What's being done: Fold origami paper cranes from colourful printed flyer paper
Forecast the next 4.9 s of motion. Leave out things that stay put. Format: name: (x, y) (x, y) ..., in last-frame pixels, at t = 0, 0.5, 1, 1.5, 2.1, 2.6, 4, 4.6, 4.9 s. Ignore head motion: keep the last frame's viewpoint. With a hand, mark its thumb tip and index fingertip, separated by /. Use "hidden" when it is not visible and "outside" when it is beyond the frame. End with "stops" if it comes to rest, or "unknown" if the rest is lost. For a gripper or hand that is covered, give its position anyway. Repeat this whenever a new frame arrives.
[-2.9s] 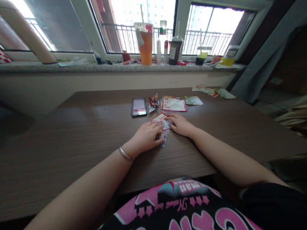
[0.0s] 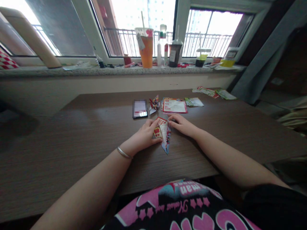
folded colourful printed flyer paper: (163, 132) (165, 133) (167, 136) (165, 131) (162, 132) (161, 132) (157, 128) (158, 126) (158, 125)
left hand: (161, 140)/(160, 119) (159, 132)/(156, 117) (160, 135)/(158, 132) (153, 122)/(152, 131) (158, 137)/(167, 136) (161, 141)/(167, 138) (149, 134)/(148, 122) (145, 131)/(145, 125) (146, 129)/(153, 121)
right hand: (168, 122)/(167, 124) (172, 128)/(174, 128) (173, 137)/(168, 130) (171, 131)/(168, 123) (170, 129)/(168, 120) (175, 133)/(172, 128) (170, 132)/(171, 131) (171, 131)/(172, 131) (170, 128)/(171, 129)

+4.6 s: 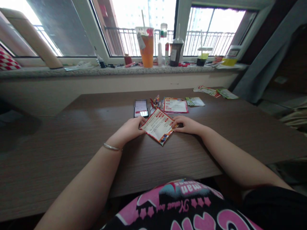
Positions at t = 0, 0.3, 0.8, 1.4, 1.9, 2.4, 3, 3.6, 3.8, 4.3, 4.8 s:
folded colourful printed flyer paper: (159, 127) (159, 125) (158, 125) (157, 124) (157, 125) (158, 124) (159, 124) (160, 125) (161, 125) (162, 121) (167, 117)
left hand: (146, 131)/(146, 125) (147, 129)/(154, 121) (156, 133)/(163, 130) (160, 136)/(166, 131) (162, 137)/(168, 132) (163, 137)/(169, 132) (164, 137)/(163, 125) (166, 141)/(164, 117) (166, 141)/(162, 116) (169, 139)/(165, 111) (169, 129)/(167, 103)
right hand: (172, 131)/(173, 131) (171, 129)/(172, 129) (170, 125)/(169, 125) (168, 121)/(168, 122) (168, 121)/(167, 120) (168, 117)/(168, 116) (168, 116)/(173, 118) (168, 119)/(174, 119) (168, 121)/(172, 120) (170, 119)/(171, 117) (171, 117)/(173, 116)

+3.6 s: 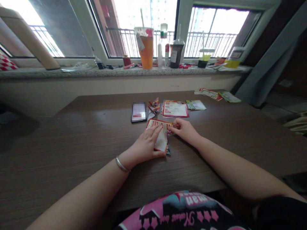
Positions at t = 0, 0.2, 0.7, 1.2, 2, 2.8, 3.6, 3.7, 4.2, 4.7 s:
folded colourful printed flyer paper: (159, 136) (160, 136) (161, 131) (166, 127) (164, 126) (162, 123) stops
left hand: (165, 155)/(163, 127) (165, 155)/(161, 126) (168, 153)/(164, 120) (169, 141)/(166, 112) (166, 135)/(163, 109) (165, 132)/(163, 110) (167, 130)/(166, 123) (166, 129)/(164, 127) (164, 124)/(164, 125) (167, 127)/(166, 127)
right hand: (168, 129)/(174, 129) (167, 132)/(172, 130) (169, 129)/(171, 127) (170, 127)/(173, 126) (171, 127)/(172, 126) (169, 127)/(172, 123) (169, 127)/(171, 129) (170, 127)/(172, 129) (170, 129)/(170, 125) (169, 127)/(169, 124)

